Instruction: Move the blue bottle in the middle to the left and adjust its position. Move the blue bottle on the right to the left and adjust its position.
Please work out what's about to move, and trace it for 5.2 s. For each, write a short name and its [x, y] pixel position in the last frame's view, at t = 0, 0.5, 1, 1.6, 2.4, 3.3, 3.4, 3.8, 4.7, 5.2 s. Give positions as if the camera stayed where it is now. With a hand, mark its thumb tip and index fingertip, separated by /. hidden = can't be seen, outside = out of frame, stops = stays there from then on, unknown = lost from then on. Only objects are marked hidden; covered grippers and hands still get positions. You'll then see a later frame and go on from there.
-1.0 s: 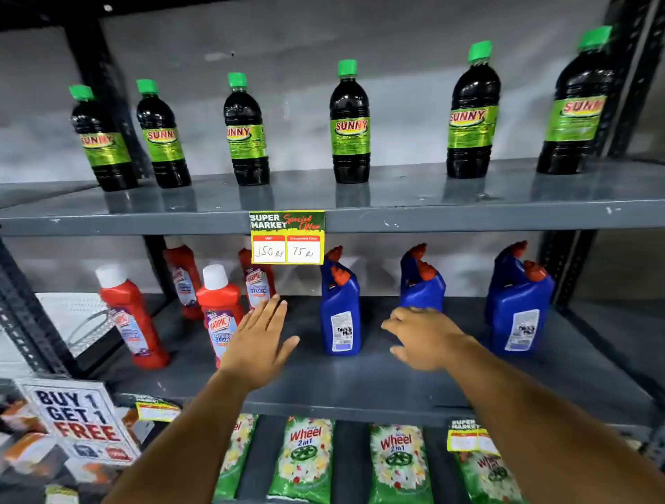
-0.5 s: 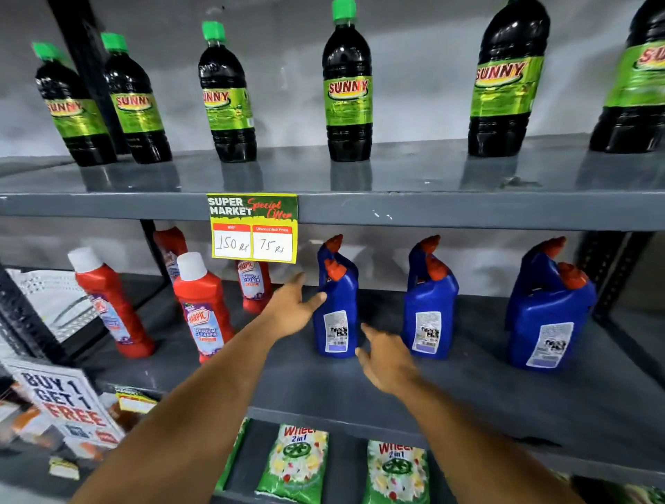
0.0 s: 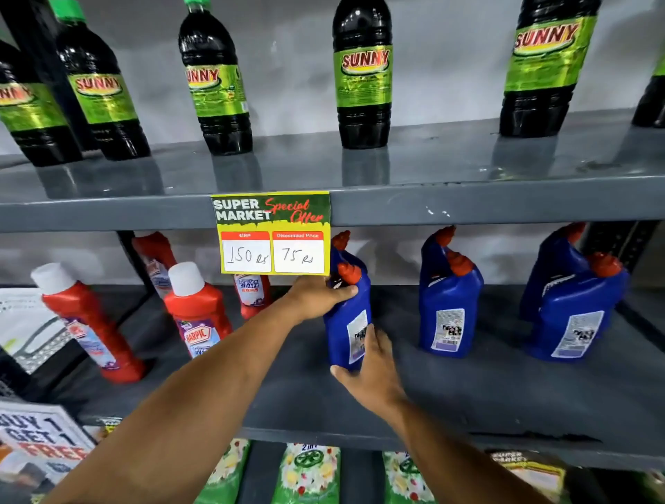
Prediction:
blue Harpic bottle with red cap: [451, 308] [451, 308] [451, 308] [451, 308] [451, 304] [477, 318] [479, 318] [492, 316] [537, 302] [537, 302]
left hand: [356, 289]/[345, 286] [344, 295]/[338, 285] [346, 295]/[339, 285] [348, 295]/[332, 285] [430, 270]/[413, 230] [467, 270]/[448, 263] [462, 273]/[447, 259] [464, 274]/[446, 265] [620, 260]/[610, 247] [618, 268]/[612, 258]
right hand: [332, 367]/[369, 324] [352, 358]/[361, 333] [358, 350]/[364, 333] [359, 349]/[365, 331] [416, 336]/[468, 324] [442, 341]/[457, 316] [450, 342]/[461, 316] [462, 338]/[467, 313] [552, 342]/[607, 326] [542, 334]/[584, 314]

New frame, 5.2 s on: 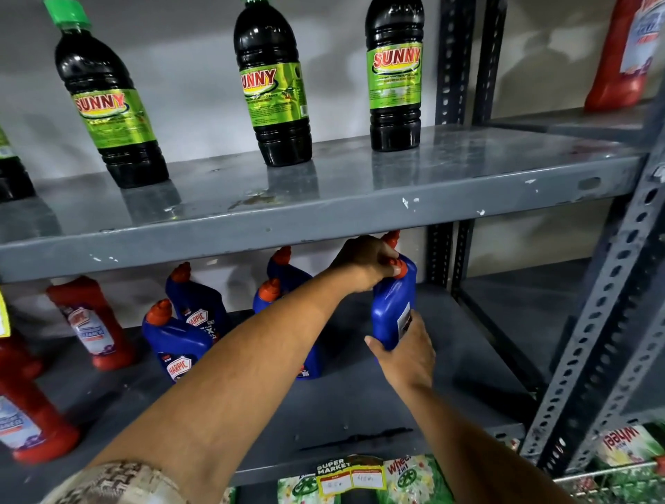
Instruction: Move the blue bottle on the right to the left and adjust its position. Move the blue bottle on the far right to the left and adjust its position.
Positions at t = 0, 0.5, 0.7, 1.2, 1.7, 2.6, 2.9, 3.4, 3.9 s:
blue Harpic bottle with red cap: [281, 316] [281, 316] [281, 316] [281, 316] [281, 316] [281, 316] [274, 336] [280, 353] [284, 347]
blue Harpic bottle with red cap: [394, 307] [397, 311] [399, 311] [402, 310] [407, 317] [411, 327] stops
left hand: [401, 271]/[401, 262] [402, 264]/[392, 261] [404, 263]/[397, 259] [384, 302]/[390, 314] [384, 334]/[398, 330] [251, 366]/[262, 374] [255, 335]/[273, 342] [257, 364]/[272, 359] [150, 399]/[164, 405]
right hand: [367, 338]/[407, 313] [410, 339]/[427, 318] [422, 333]/[429, 317] [427, 320]/[427, 307] [428, 325]/[428, 319] [340, 370]/[334, 355] [315, 357]/[312, 329] [316, 364]/[314, 344] [269, 402]/[262, 394]

